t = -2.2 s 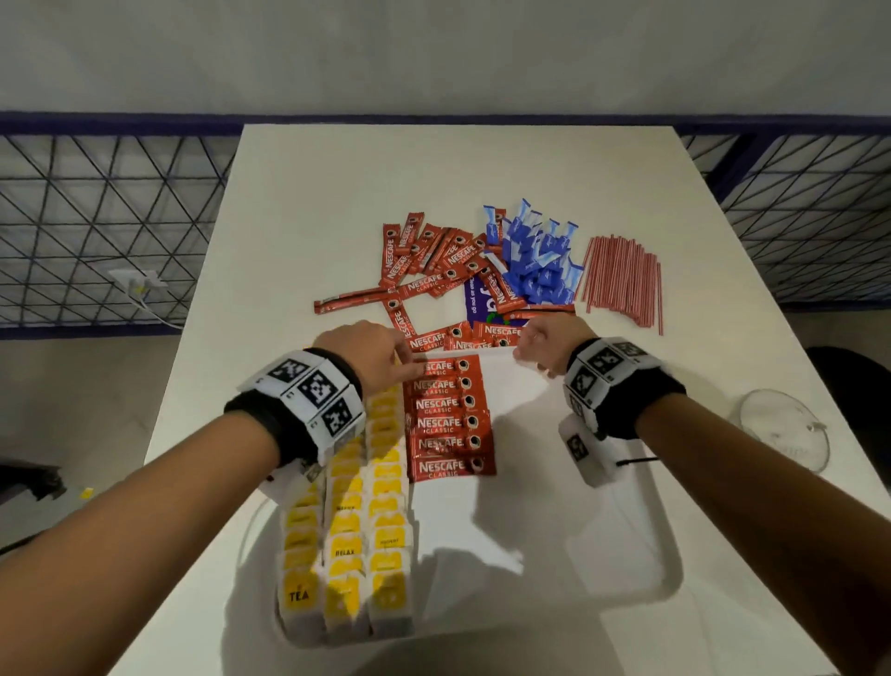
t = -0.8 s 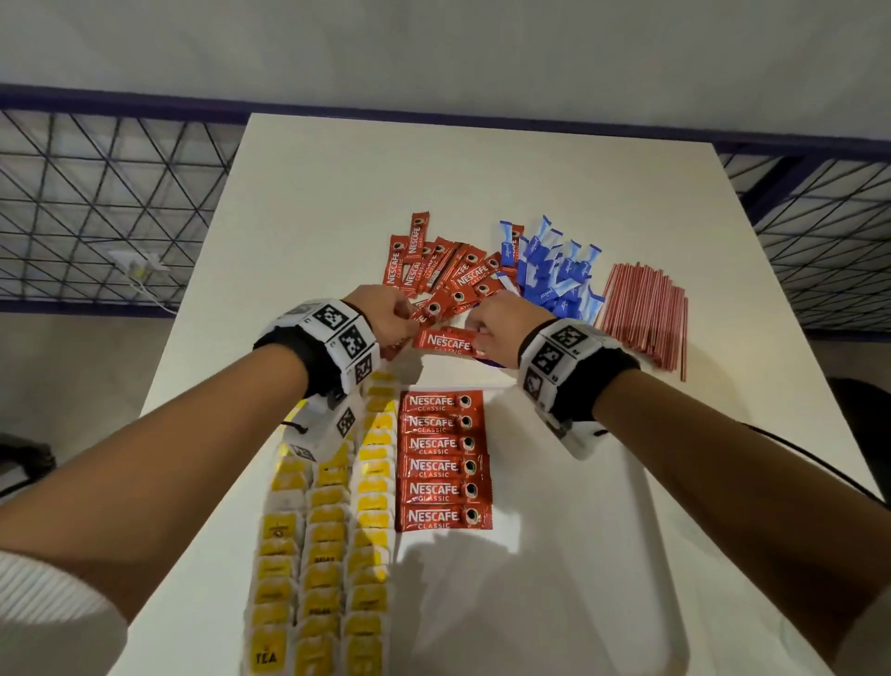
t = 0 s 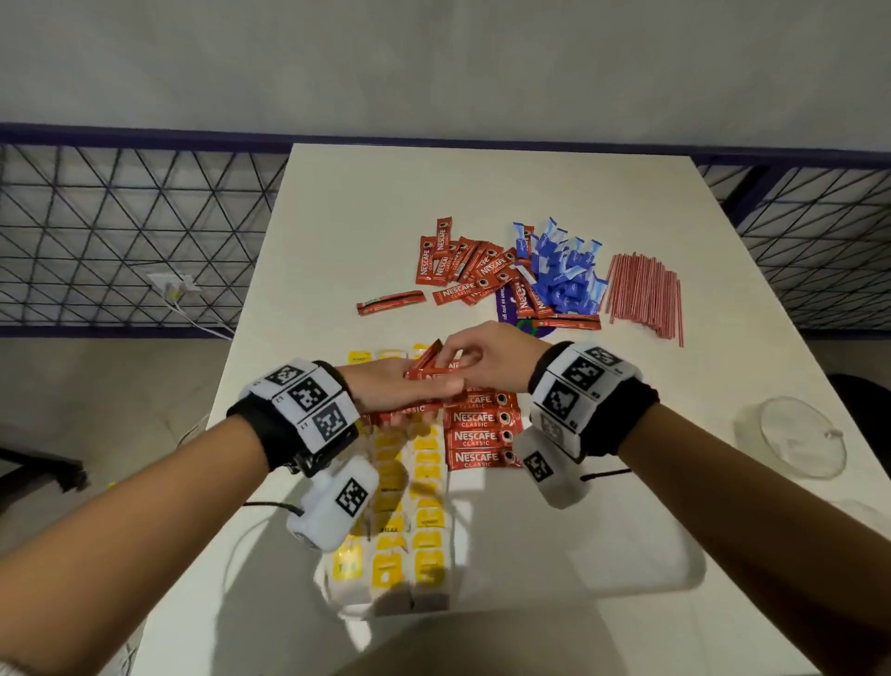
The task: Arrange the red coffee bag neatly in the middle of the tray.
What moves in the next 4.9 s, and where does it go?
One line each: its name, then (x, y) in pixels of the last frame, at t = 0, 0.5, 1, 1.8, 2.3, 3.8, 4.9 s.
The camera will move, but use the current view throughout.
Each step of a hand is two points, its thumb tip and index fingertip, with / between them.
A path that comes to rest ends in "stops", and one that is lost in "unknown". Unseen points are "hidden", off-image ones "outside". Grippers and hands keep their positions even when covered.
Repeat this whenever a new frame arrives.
red Nescafe sachet: (486, 383) (493, 448) (502, 490) (504, 485) (499, 483) hidden (495, 480)
red Nescafe sachet: hidden hidden hidden hidden hidden (512, 488) (500, 504)
small bunch of red Nescafe sachets: (429, 365) (433, 397) (460, 459) (482, 462) (482, 456) (476, 467) (485, 482)
left hand: (477, 379)/(446, 409) (464, 425)/(441, 430) (484, 481)/(474, 479) (481, 484)/(463, 447) (477, 477)/(457, 443) (505, 486)/(503, 489) (497, 514)/(479, 475)
right hand: (436, 379)/(434, 369) (470, 452)/(479, 455) (531, 492)/(536, 496) (522, 483)/(546, 499) (519, 480)/(541, 498) (527, 491)/(525, 477) (514, 506)/(536, 493)

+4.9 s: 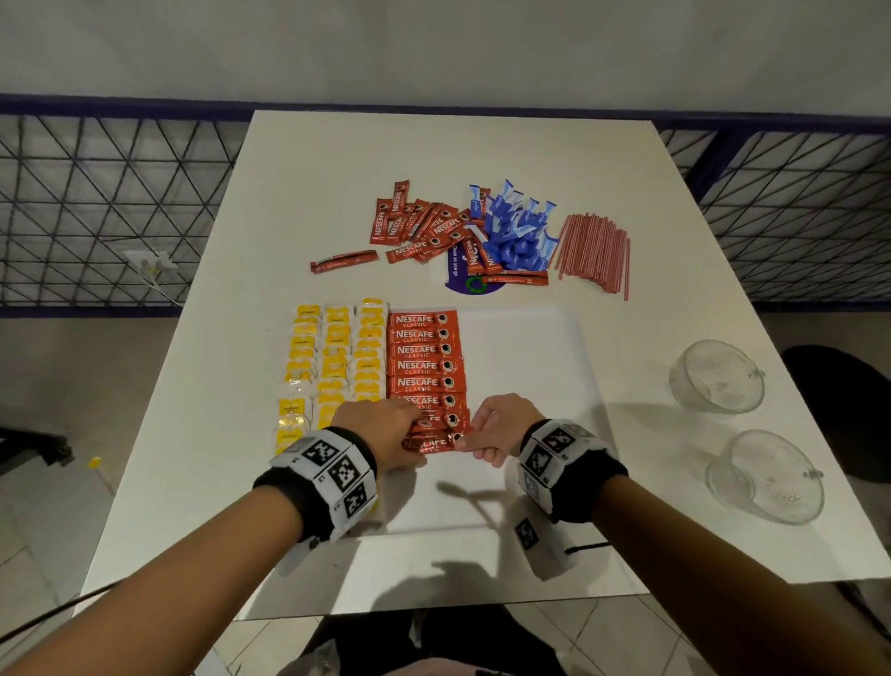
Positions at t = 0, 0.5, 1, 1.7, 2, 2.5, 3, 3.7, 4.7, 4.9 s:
red Nescafe sachet: hidden hidden hidden (413, 436) (431, 441) (436, 472) (437, 462) stops
small bunch of red Nescafe sachets: (422, 422) (421, 419) (408, 406) (397, 422) (375, 432) (383, 435) (414, 442) (418, 443) (428, 442) (440, 466)
left hand: (432, 451)/(420, 418) (428, 441)/(416, 412) (429, 433)/(417, 427) (417, 430)/(418, 441) (405, 442)/(405, 442) (404, 448)/(386, 443) (427, 462)/(414, 431) (425, 459)/(404, 433) (406, 442)/(394, 448) (417, 467)/(410, 440)
right hand: (450, 445)/(471, 432) (450, 443)/(474, 429) (461, 409)/(459, 393) (441, 417)/(436, 401) (462, 425)/(453, 412) (473, 470)/(465, 465) (457, 460)/(472, 445) (461, 452)/(478, 440) (466, 439)/(461, 430) (477, 466)/(475, 458)

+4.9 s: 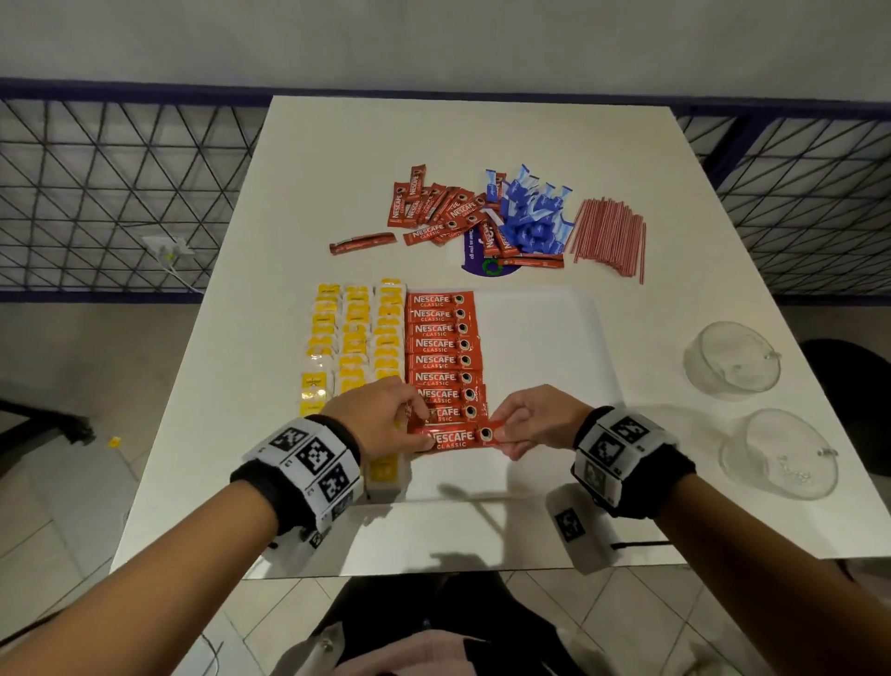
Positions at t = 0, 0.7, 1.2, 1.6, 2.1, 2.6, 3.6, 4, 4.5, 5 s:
small bunch of red Nescafe sachets: (458, 438) (454, 455) stops
bunch of red Nescafe sachets: (445, 215) (445, 215) (445, 215) (445, 215) (445, 215) (435, 219) (426, 209) (415, 197) (423, 224) (406, 187)
left hand: (436, 437)/(428, 413) (448, 452)/(436, 427) (446, 446)/(432, 427) (380, 278)/(374, 274) (350, 244)/(354, 233) (365, 254)/(361, 249) (409, 241)/(399, 237) (380, 210)/(370, 211) (369, 228)/(355, 222) (391, 185)/(382, 208)
right hand: (494, 438)/(492, 431) (481, 458)/(489, 449) (485, 443)/(500, 432) (493, 325)/(501, 315) (474, 222)/(463, 199) (467, 242)/(460, 220) (453, 195)/(438, 191) (445, 204)/(448, 209) (435, 244)/(439, 223) (395, 186)/(404, 198)

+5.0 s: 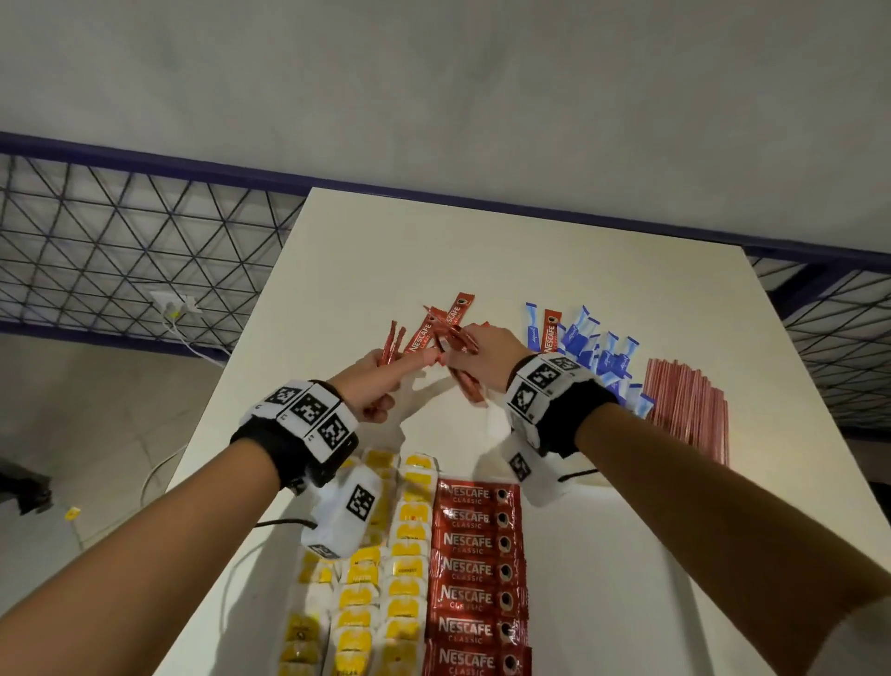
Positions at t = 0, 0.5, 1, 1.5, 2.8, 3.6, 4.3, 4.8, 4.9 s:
bunch of red Nescafe sachets: (452, 351) (410, 435) (440, 575) (396, 621) outside outside outside outside outside
red Nescafe sachet: hidden hidden hidden (483, 581) outside outside outside stops
left hand: (436, 351)/(419, 369) (441, 410)/(462, 479) (469, 546)/(489, 574) (429, 628)/(429, 654) outside outside outside outside outside
right hand: (441, 350)/(449, 363) (409, 498)/(394, 497) (437, 630)/(445, 559) outside outside outside outside outside outside

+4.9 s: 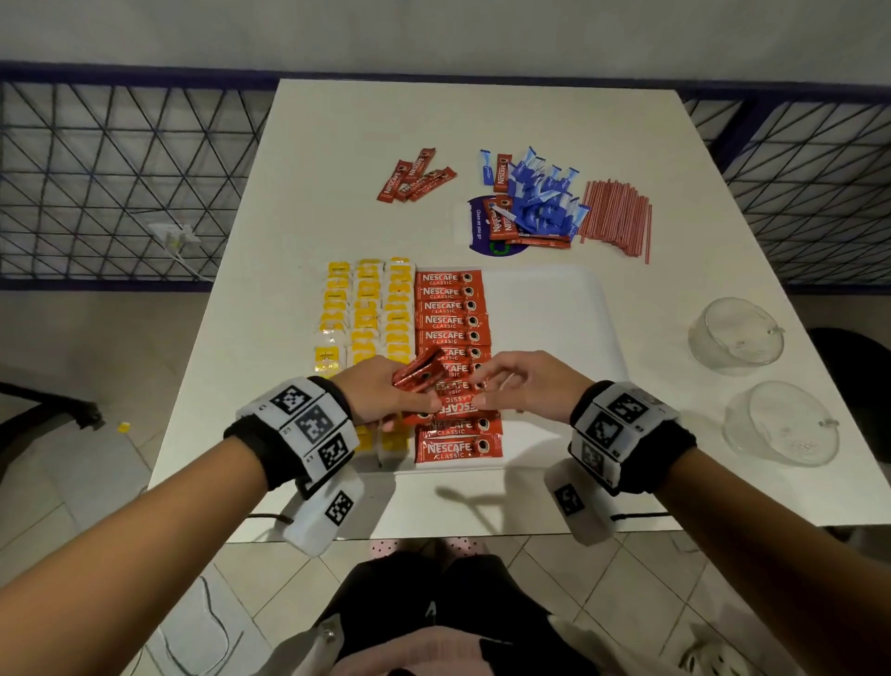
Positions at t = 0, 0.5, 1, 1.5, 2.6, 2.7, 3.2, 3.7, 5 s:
bunch of red Nescafe sachets: (418, 371) (445, 355) (460, 422) (454, 430) (392, 311) (381, 307) (393, 249) (387, 239) (415, 239)
red Nescafe sachet: (448, 404) (475, 395) (462, 455) stops
red Nescafe sachet: hidden hidden hidden hidden (426, 316) (436, 294) (441, 259) (446, 266) (450, 269)
left hand: (445, 405)/(431, 409) (472, 387)/(458, 389) (464, 439)/(454, 425) (446, 443)/(438, 420) (437, 298)/(438, 323) (417, 277)/(420, 305) (441, 236)/(419, 259) (411, 258)/(397, 268) (425, 255)/(427, 247)
right hand: (469, 398)/(468, 386) (467, 412)/(471, 410) (492, 450)/(491, 445) (488, 452)/(499, 441) (445, 292)/(462, 279) (456, 272)/(473, 265) (423, 276)/(430, 259) (474, 264)/(465, 260) (472, 253)/(484, 252)

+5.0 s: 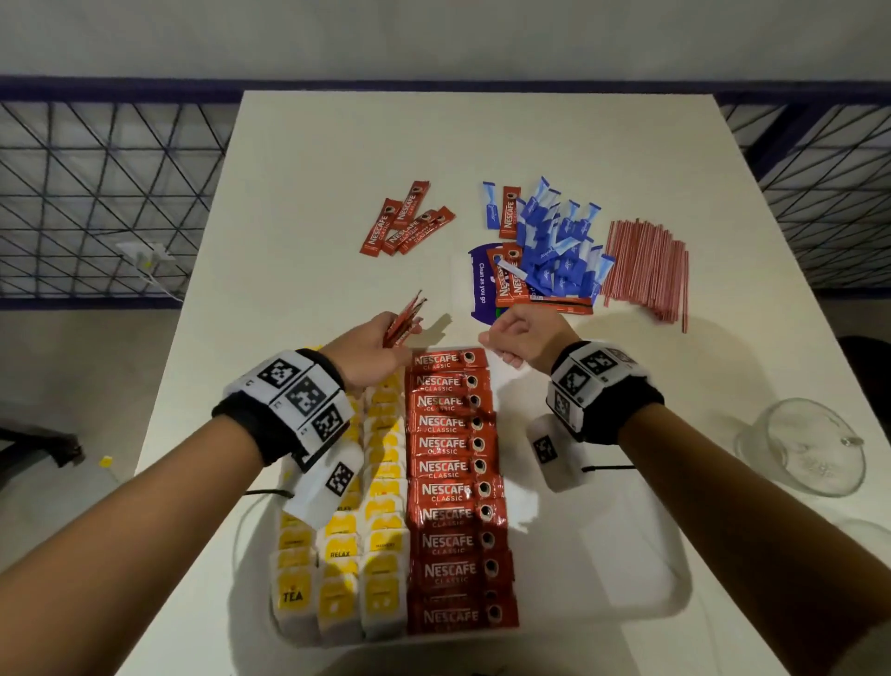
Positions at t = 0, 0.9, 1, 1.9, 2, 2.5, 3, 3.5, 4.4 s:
bunch of red Nescafe sachets: (404, 323) (375, 329) (385, 323) (414, 343) (419, 347) (432, 359) (431, 359) (430, 360) (391, 403)
red Nescafe sachet: hidden (433, 358) (434, 359) (449, 379) (448, 374) (449, 375) (448, 379) (449, 385) (451, 399)
left hand: (416, 346)/(419, 329) (416, 343)/(382, 372) (430, 341)/(405, 359) (432, 362)/(412, 358) (436, 372)/(415, 360) (434, 376)/(415, 359) (434, 373)/(415, 355) (453, 384)/(429, 387) (430, 428)/(419, 437)
right hand: (474, 338)/(490, 336) (449, 388)/(459, 384) (432, 405)/(448, 406) (485, 375)/(490, 374) (483, 373)/(489, 367) (476, 373)/(488, 368) (476, 375)/(492, 368) (452, 376)/(460, 343) (492, 425)/(496, 420)

